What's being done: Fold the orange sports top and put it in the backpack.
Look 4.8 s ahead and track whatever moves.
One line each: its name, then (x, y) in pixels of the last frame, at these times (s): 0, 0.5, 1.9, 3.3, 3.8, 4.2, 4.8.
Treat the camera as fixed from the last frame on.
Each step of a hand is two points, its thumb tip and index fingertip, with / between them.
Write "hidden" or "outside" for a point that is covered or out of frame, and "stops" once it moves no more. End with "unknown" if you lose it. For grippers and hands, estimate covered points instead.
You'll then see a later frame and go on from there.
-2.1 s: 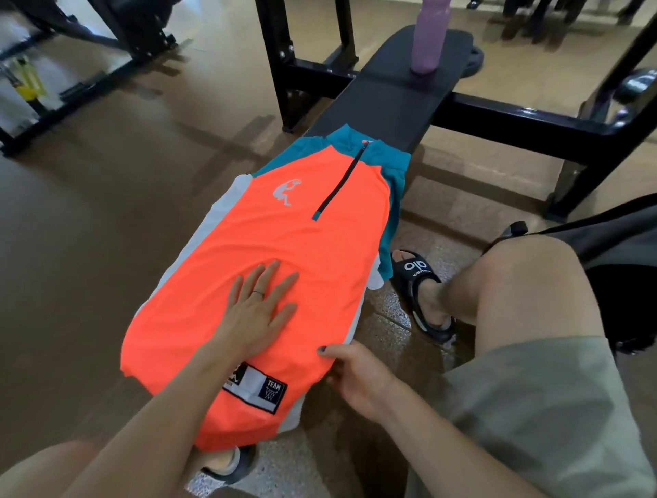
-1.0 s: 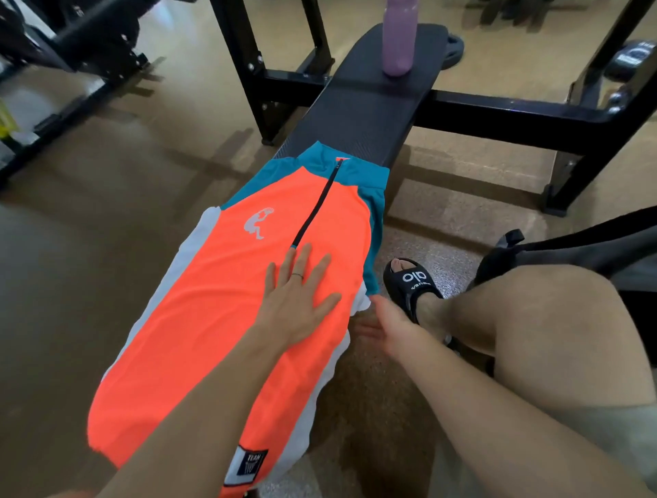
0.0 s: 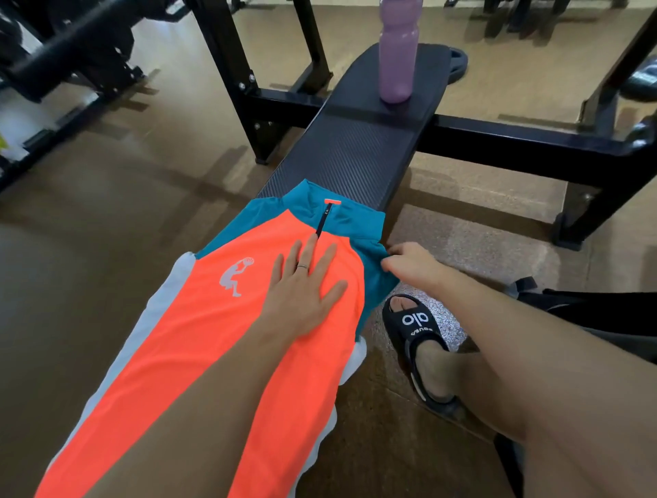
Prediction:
orange sports top: (231, 334) (234, 328) (239, 365) (255, 325) (257, 310) (245, 313) (238, 324)
left hand: (341, 282)/(332, 243) (371, 267)/(358, 231) (379, 326)/(364, 344) (245, 225)/(251, 196) (255, 206)/(252, 200) (221, 221)/(222, 218) (157, 217)/(154, 213)
right hand: (386, 267)/(379, 265) (384, 268)/(376, 263) (384, 243)/(386, 247) (273, 265)/(264, 237) (267, 264)/(260, 228) (267, 268)/(259, 208) (270, 268)/(270, 207)

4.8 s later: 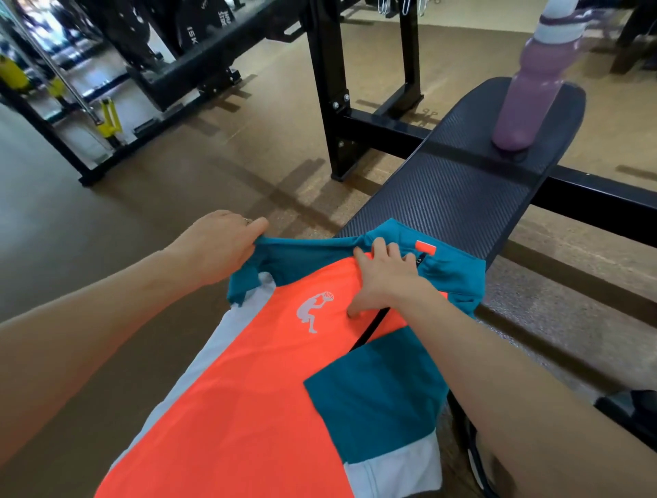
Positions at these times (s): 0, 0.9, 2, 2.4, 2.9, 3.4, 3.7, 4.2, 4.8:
orange sports top: (308, 370) (304, 406) (301, 399) (291, 405) (295, 405) (295, 421) (294, 432) (288, 422) (254, 454)
left hand: (251, 243)/(250, 240) (297, 358)/(288, 347) (232, 327)/(243, 300) (222, 320)/(233, 310) (233, 335)/(244, 325) (185, 397)/(177, 367) (124, 451)/(132, 437) (122, 473)/(139, 488) outside
right hand: (349, 315)/(357, 247) (368, 307)/(355, 275) (306, 342)/(291, 303) (291, 348)/(294, 356) (318, 367)/(310, 366) (281, 396)/(274, 350) (249, 382)/(248, 337) (237, 345)/(235, 312) outside

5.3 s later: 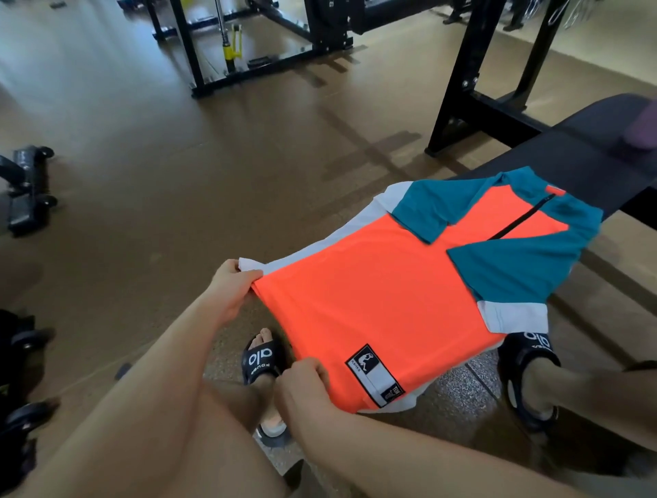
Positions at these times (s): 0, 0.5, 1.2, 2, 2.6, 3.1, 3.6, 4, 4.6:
orange sports top: (411, 282) (411, 277) (484, 266) (500, 234) (489, 239) (495, 228) (483, 241) (488, 232) (504, 207)
left hand: (260, 275)/(255, 269) (245, 265)/(257, 252) (387, 181)/(382, 186) (465, 113)/(464, 122) (491, 178)/(502, 169) (514, 155)/(520, 150) (468, 178)/(453, 153) (456, 241)/(425, 255) (423, 171)/(433, 175)
right hand: (294, 390)/(296, 390) (315, 388)/(302, 369) (505, 302)/(523, 307) (605, 213)/(590, 219) (568, 198)/(576, 191) (582, 186)/(576, 186) (535, 189)/(548, 187) (543, 189)/(547, 194) (557, 144)/(576, 131)

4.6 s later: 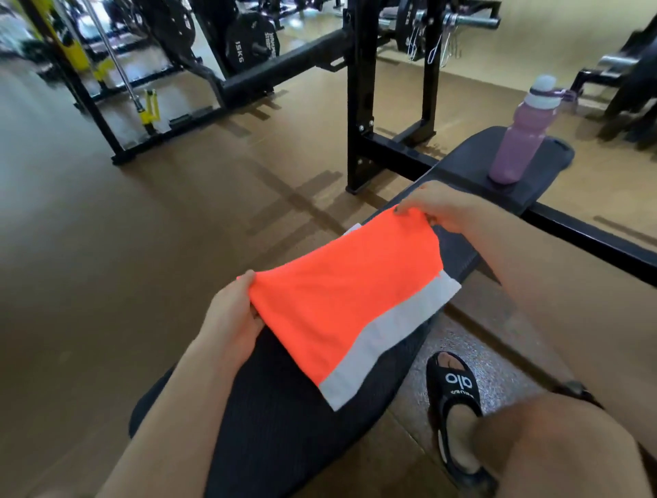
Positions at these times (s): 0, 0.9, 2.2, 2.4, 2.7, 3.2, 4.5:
orange sports top: (349, 293) (316, 337) (325, 343) (323, 346) (323, 350) (325, 349) (321, 341)
left hand: (257, 273)/(265, 276) (269, 401)/(269, 405) (262, 357)/(250, 344) (256, 327)/(239, 325) (256, 343)/(247, 331) (267, 330)/(256, 311) (278, 323)/(269, 329)
right hand: (395, 215)/(408, 203) (388, 295)/(415, 273) (399, 293)/(397, 276) (367, 286)/(352, 255) (299, 317)/(270, 284) (296, 317)/(282, 306) (278, 301)/(287, 312)

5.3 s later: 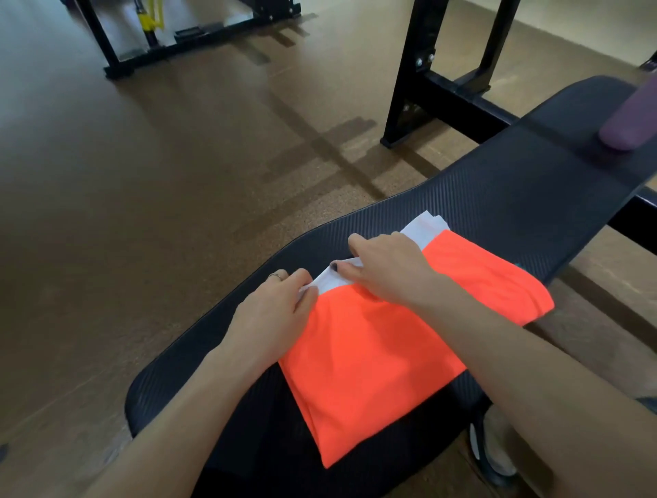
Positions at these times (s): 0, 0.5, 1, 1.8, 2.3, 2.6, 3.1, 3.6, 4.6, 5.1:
orange sports top: (395, 329) (385, 335) (391, 328) (391, 329) (381, 327) (382, 328) (401, 324) (451, 320) (476, 289) (459, 287)
left hand: (310, 284)/(309, 293) (309, 291)/(296, 309) (314, 297)/(301, 309) (305, 291)/(294, 292) (301, 293)/(277, 303) (285, 293)/(260, 298) (300, 345)/(305, 346) (356, 318)/(362, 313) (463, 299)/(414, 292) (498, 317)/(436, 296)
right hand: (333, 258)/(362, 255) (421, 221)/(451, 219) (486, 266)/(509, 258) (513, 266)/(523, 254) (423, 258)/(425, 227) (413, 249)/(420, 216) (347, 401)/(341, 333) (428, 334)/(421, 285) (548, 276)/(537, 238) (501, 288)/(503, 270)

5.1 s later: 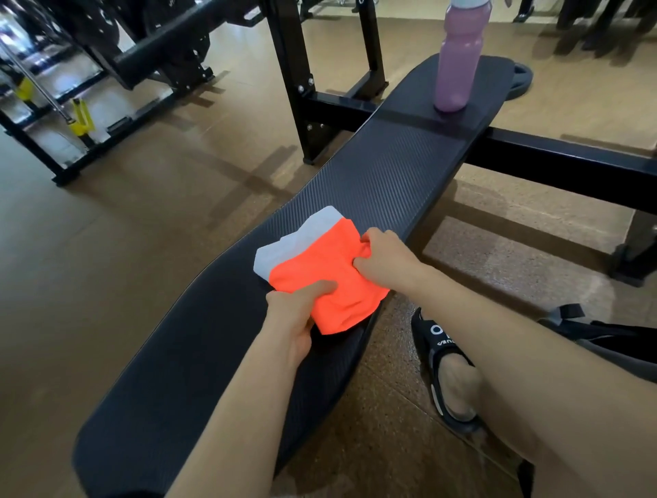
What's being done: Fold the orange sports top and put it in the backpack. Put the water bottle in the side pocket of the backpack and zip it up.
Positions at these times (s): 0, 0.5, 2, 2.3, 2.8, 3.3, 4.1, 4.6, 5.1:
orange sports top: (321, 269) (310, 327) outside outside outside (639, 448) outside outside hidden
left hand: (340, 283)/(310, 282) (296, 326)/(280, 305) outside outside outside (620, 425)/(612, 391) (625, 459)/(612, 431) (450, 222)/(438, 172) (437, 185)/(416, 157)
right hand: (357, 258)/(364, 242) (346, 334)/(345, 332) outside outside outside outside outside (478, 188)/(500, 172) (424, 106)/(480, 83)

